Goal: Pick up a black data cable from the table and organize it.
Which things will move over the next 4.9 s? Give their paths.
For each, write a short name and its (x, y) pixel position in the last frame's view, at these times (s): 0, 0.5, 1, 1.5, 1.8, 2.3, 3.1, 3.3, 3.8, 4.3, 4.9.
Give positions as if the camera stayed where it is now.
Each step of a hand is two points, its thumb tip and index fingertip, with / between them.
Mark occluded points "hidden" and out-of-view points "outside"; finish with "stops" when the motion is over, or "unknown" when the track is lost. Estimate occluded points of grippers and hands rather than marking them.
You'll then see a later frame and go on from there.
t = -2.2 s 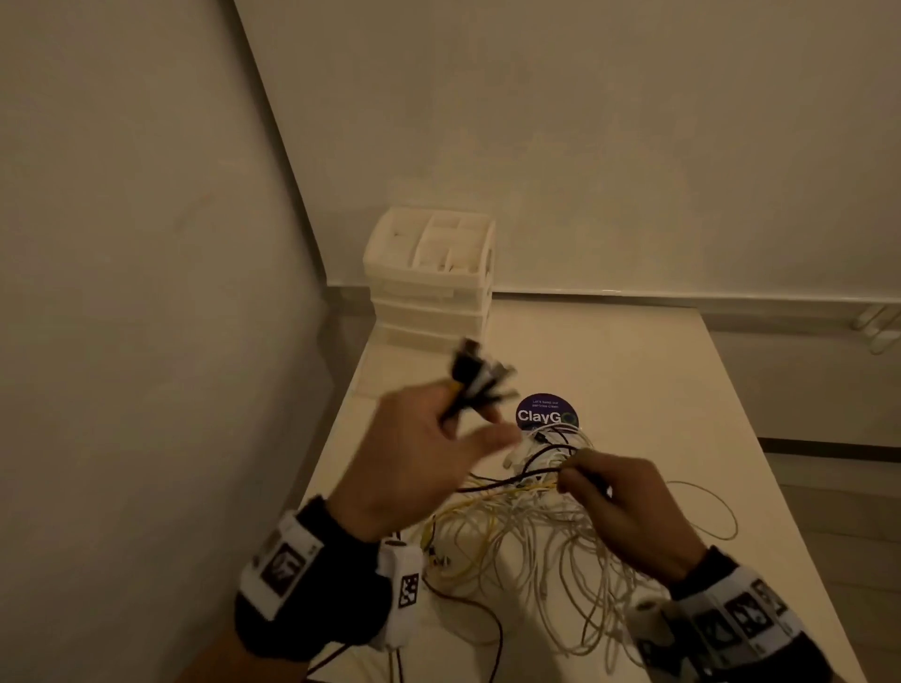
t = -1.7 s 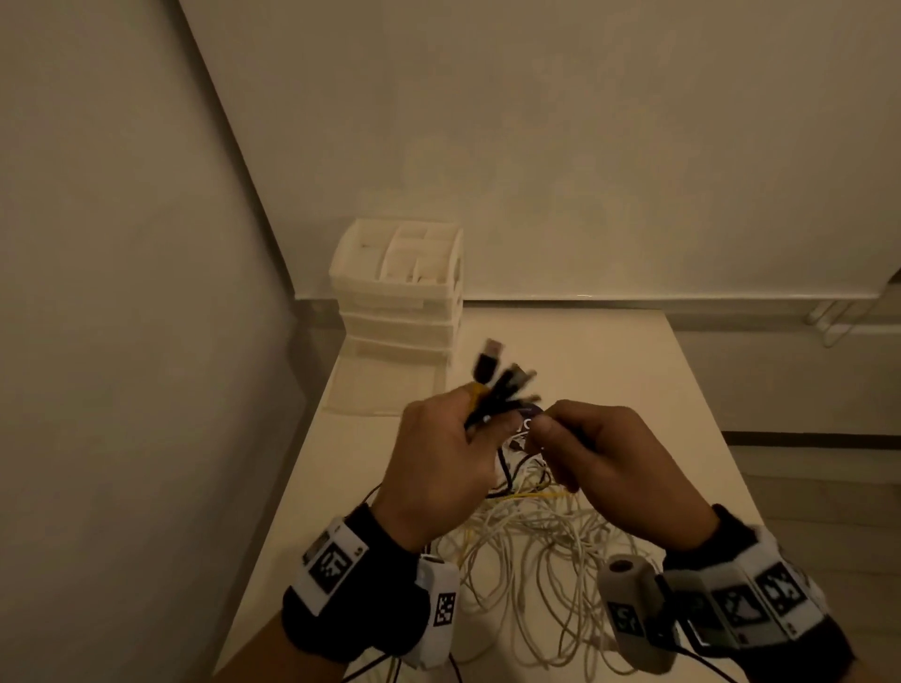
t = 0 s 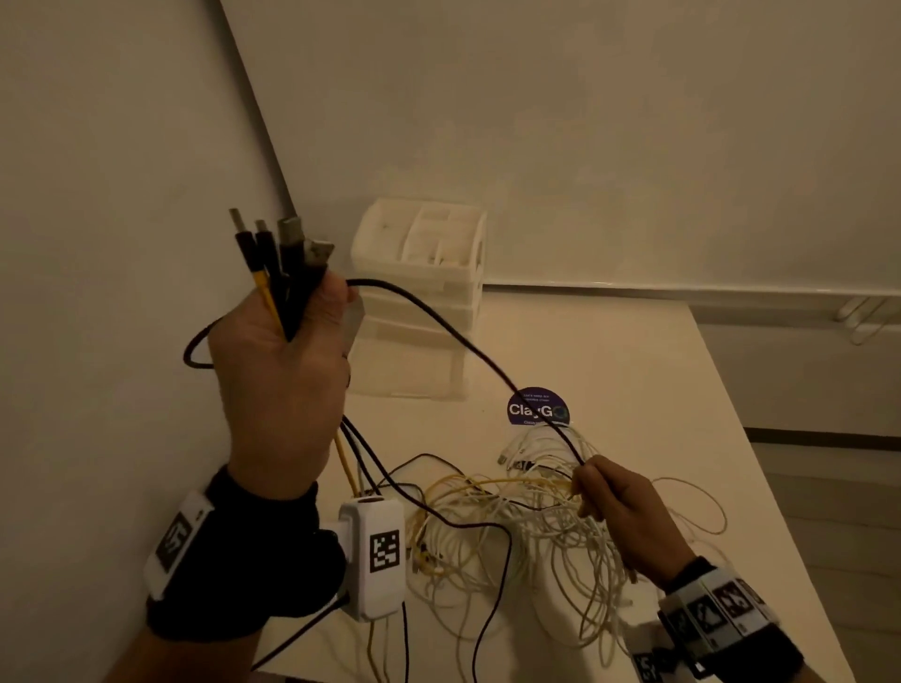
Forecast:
bundle of data cables: (290, 293) (260, 337) (230, 379) (203, 420) (152, 391) (176, 420) (97, 460) (91, 465) (197, 403) (453, 421) (453, 394)
black data cable: (458, 335) (402, 415) (333, 516) (244, 646) (257, 631) (277, 626) hidden hidden hidden hidden hidden
black braided data cable: (422, 458) (422, 458) (422, 458) (422, 458) (422, 458) (422, 458) (383, 484) (384, 490) (404, 475) (509, 426) (501, 503)

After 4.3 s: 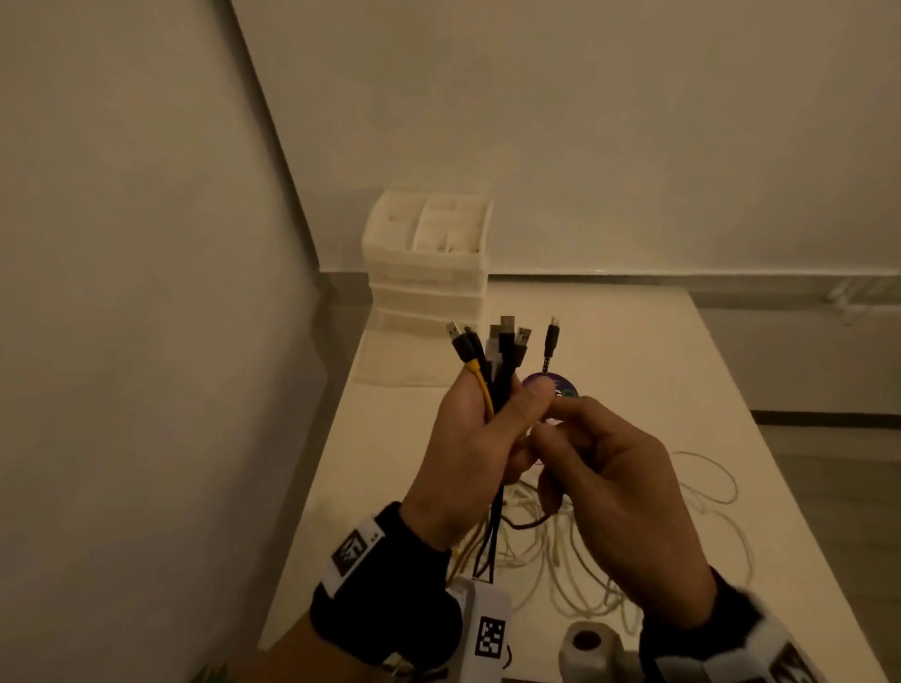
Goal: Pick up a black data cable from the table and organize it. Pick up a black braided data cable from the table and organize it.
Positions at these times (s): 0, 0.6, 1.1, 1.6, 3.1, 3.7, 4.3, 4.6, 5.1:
bundle of data cables: (496, 380) (494, 356) (400, 296) (548, 375) (371, 307) (375, 346) (338, 368) (318, 347) (391, 405)
black braided data cable: (545, 387) (555, 464) (522, 481) (628, 471) (492, 354) (531, 309) (498, 445) (376, 561) hidden
left hand: (544, 379)/(527, 404) (504, 349)/(526, 390) (412, 289)/(432, 350) (581, 369)/(588, 386) (412, 289)/(418, 316) (406, 347)/(420, 354) (372, 370)/(397, 379) (340, 354)/(307, 416) (407, 426)/(372, 473)
right hand: (538, 426)/(516, 412) (556, 460)/(556, 488) (596, 497)/(604, 535) (619, 399)/(606, 442) (560, 431)/(565, 463) (612, 370)/(602, 388) (696, 640)/(658, 633) unknown

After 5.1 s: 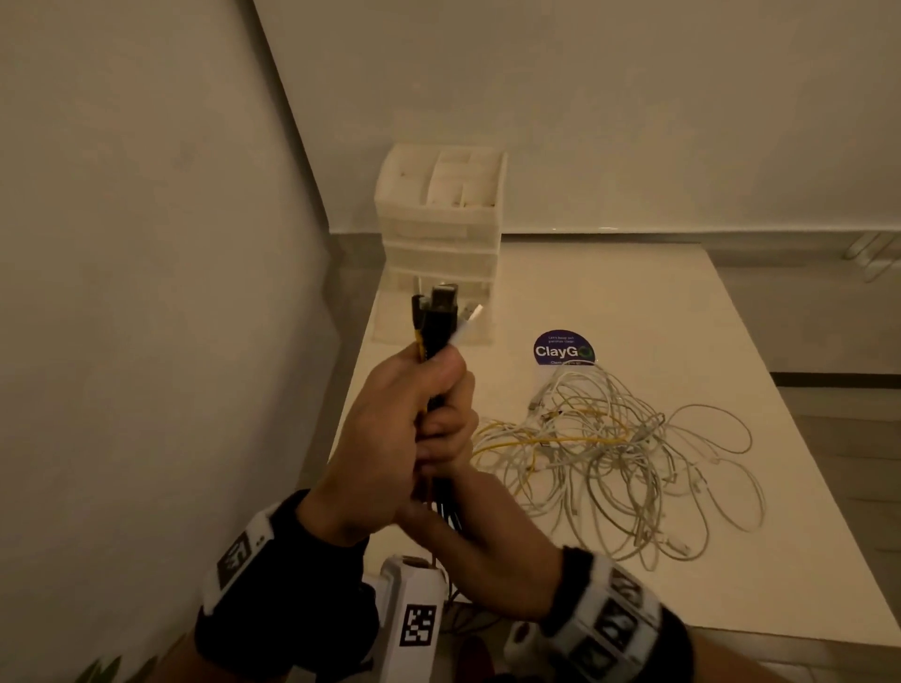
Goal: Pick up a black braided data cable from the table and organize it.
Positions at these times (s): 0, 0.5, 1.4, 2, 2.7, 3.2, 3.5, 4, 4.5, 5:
bundle of data cables: (436, 338) (271, 324) (261, 353) (355, 312) (581, 289) (564, 292) (548, 283) (435, 193) (566, 307) (523, 226)
white data cable: hidden (391, 486) (380, 498) (473, 391) (670, 241) (653, 250) (654, 269) (596, 283) (658, 268) (650, 226)
left hand: (459, 352)/(424, 400) (267, 332)/(267, 390) (277, 350)/(265, 398) (371, 308)/(368, 353) (621, 283)/(622, 314) (585, 288)/(609, 306) (552, 276)/(575, 309) (436, 193)/(470, 230) (589, 312)/(590, 303) (543, 223)/(544, 260)
right hand: (395, 499)/(390, 486) (445, 614)/(460, 618) (438, 482)/(424, 470) (518, 372)/(508, 375) (603, 319)/(596, 332) (583, 307)/(589, 317) (571, 340)/(602, 332) (552, 391)/(549, 406) (573, 319)/(566, 337) (573, 372)/(573, 381)

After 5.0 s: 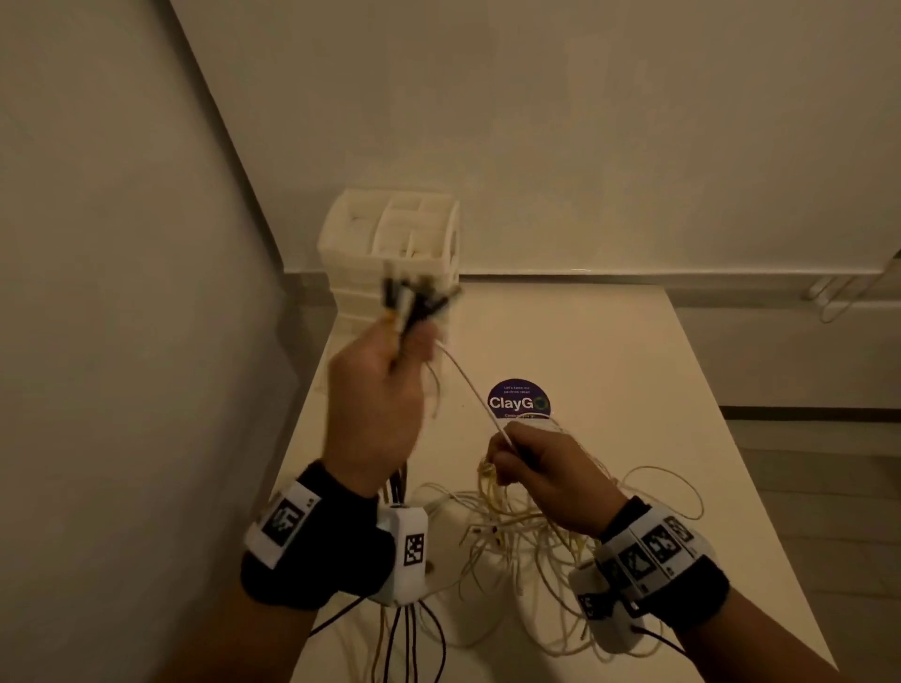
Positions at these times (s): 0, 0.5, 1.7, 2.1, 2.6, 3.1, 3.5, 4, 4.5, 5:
bundle of data cables: (410, 318) (345, 336) (223, 293) (410, 363) (379, 401) (346, 442) (317, 477) (211, 399) (175, 465) (163, 491)
white data cable: (473, 387) (458, 403) (399, 363) (495, 389) hidden hidden hidden (308, 646) outside outside
white data cable with wide plug: hidden hidden hidden hidden hidden (407, 578) (407, 578) (407, 578) (407, 578) (411, 521)
left hand: (430, 317)/(437, 354) (377, 329)/(373, 310) (249, 270)/(289, 288) (445, 361)/(447, 329) unknown
right hand: (498, 454)/(496, 466) (529, 414)/(511, 440) (521, 459)/(513, 457) (531, 394)/(512, 392) unknown

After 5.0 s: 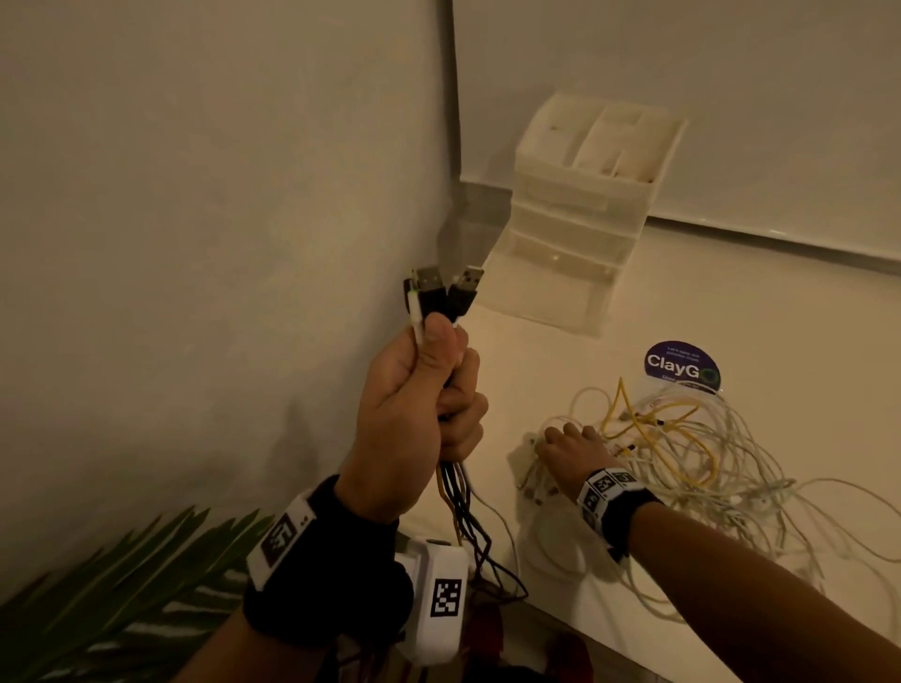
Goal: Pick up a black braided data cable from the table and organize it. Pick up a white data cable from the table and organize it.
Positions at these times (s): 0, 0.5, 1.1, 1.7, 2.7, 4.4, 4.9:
bundle of data cables: (436, 318) (506, 294) (699, 247) (702, 245) (694, 325) (704, 325) (664, 325)
white data cable with wide plug: (542, 444) (642, 383) outside (695, 345) (723, 382) (774, 400) (711, 369)
left hand: (439, 321)/(433, 376) (517, 293)/(498, 351) (745, 250)/(695, 301) (726, 246)/(729, 310) (734, 375)/(729, 361) (746, 360)/(740, 364) unknown
right hand: (555, 457)/(540, 441) (644, 380)/(654, 384) outside (722, 366)/(719, 375) (725, 401)/(763, 444) (854, 439)/(806, 490) unknown

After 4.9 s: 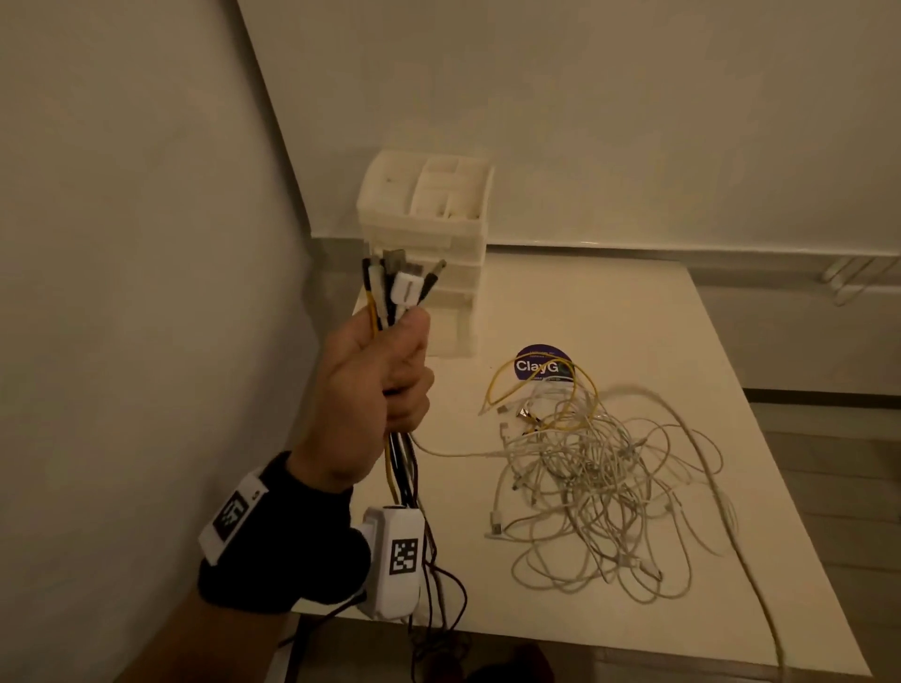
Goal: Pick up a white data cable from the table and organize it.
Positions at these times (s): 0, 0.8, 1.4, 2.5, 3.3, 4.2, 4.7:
bundle of data cables: (493, 347) (435, 361) (345, 292) (390, 321) (547, 304) (426, 244) (556, 339)
white data cable with wide plug: (536, 373) (419, 355) (311, 264) (371, 304) (550, 273) (438, 204) (584, 328)
white USB data cable: (497, 524) (497, 524) (497, 524) (501, 467) (574, 324) (504, 390) (592, 347)

